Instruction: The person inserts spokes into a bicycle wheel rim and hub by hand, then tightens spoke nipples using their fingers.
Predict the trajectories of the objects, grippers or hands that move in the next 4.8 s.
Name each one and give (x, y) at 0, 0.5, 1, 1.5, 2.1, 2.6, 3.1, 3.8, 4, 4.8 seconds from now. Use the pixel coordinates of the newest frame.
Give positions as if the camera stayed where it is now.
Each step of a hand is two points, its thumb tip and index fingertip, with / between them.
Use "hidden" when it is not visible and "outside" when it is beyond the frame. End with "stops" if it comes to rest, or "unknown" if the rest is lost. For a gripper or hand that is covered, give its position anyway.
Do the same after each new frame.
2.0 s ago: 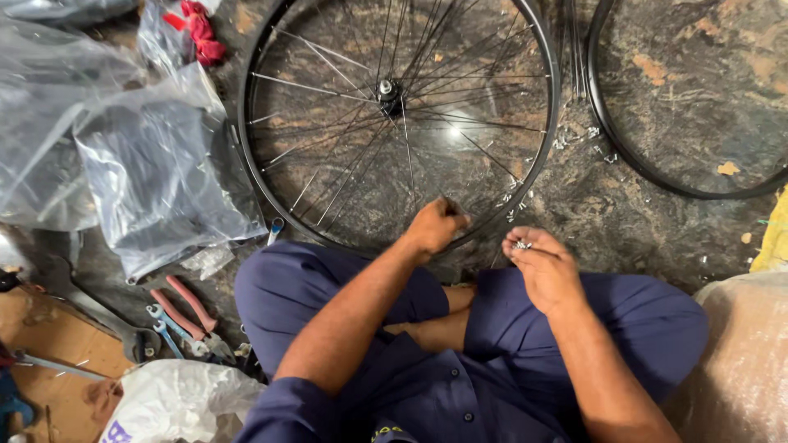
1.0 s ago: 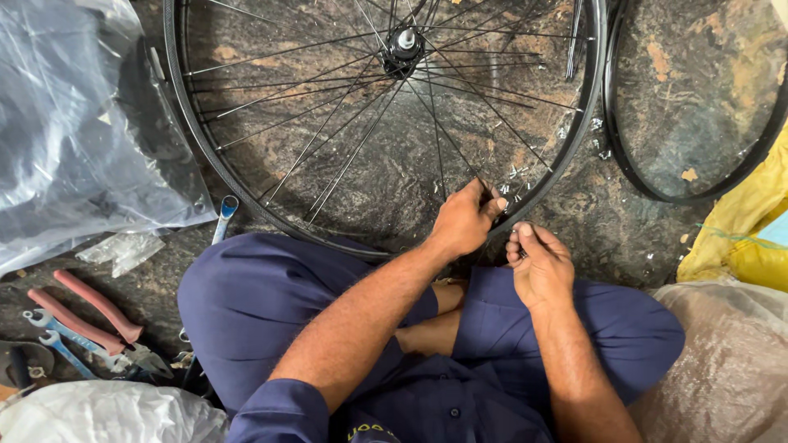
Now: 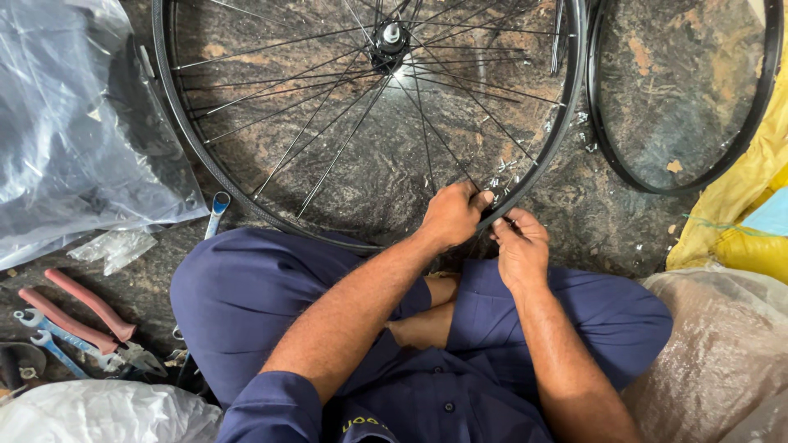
black spoked bicycle wheel: (376, 47) (367, 47) (381, 52) (386, 53) (394, 53) (394, 54) (397, 57) (392, 55) (391, 54) (385, 44)
left hand: (490, 196)/(478, 202) (490, 208)/(494, 187) (485, 207)/(496, 186) (488, 200)/(493, 188) (488, 201)/(497, 182) (487, 204)/(500, 183) (490, 202)/(498, 184) (489, 201)/(494, 188) (487, 201)/(492, 189) (433, 212)/(424, 208)
right hand: (497, 219)/(501, 211) (486, 218)/(489, 211) (480, 218)/(483, 207) (480, 217)/(482, 211) (489, 221)/(489, 211) (490, 214)/(488, 209) (490, 214)/(484, 208) (488, 213)/(483, 207) (488, 212)/(483, 208) (489, 207)/(487, 201)

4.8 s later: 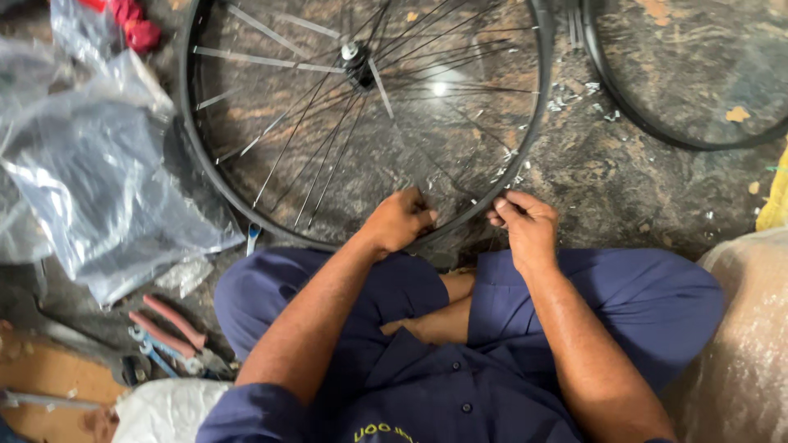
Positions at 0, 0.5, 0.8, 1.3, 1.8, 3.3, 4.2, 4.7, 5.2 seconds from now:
black spoked bicycle wheel: (364, 71) (353, 82) (355, 79) (355, 78) (350, 76) (396, 86) (395, 84) (408, 82) (413, 83)
handful of silver spoke nipples: hidden hidden hidden hidden hidden (519, 215) (501, 220) (492, 223) hidden
left hand: (437, 213)/(431, 210) (472, 190)/(467, 186) (474, 188)/(468, 181) (471, 188)/(467, 181) (477, 197)/(466, 182) (498, 192)/(474, 181) (472, 181)/(453, 167) (407, 140)/(348, 115) (402, 120)/(357, 110)
right hand: (500, 201)/(499, 194) (500, 216)/(500, 206) (499, 214)/(499, 201) (497, 212)/(495, 201) (500, 213)/(503, 202) (501, 216)/(502, 201) (511, 190)/(506, 190) (482, 202)/(476, 211) (481, 207)/(473, 215)

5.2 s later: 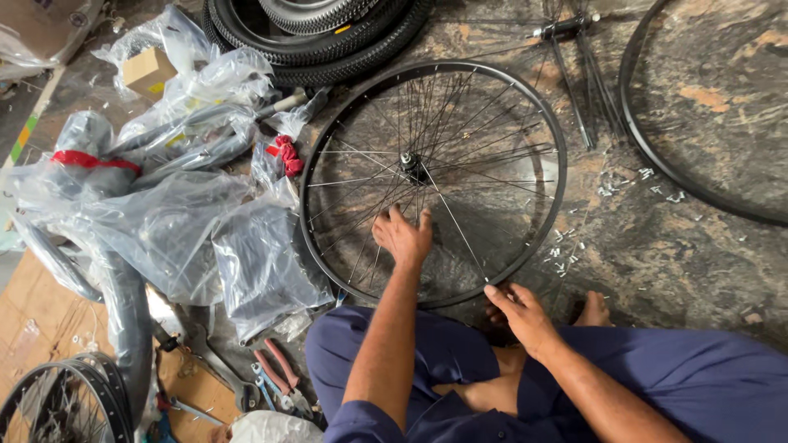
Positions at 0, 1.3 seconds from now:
black spoked bicycle wheel: (431, 181) (412, 196)
left hand: (428, 209)/(396, 202) (459, 288)/(449, 281)
right hand: (492, 287)/(490, 296) (518, 289)/(515, 278)

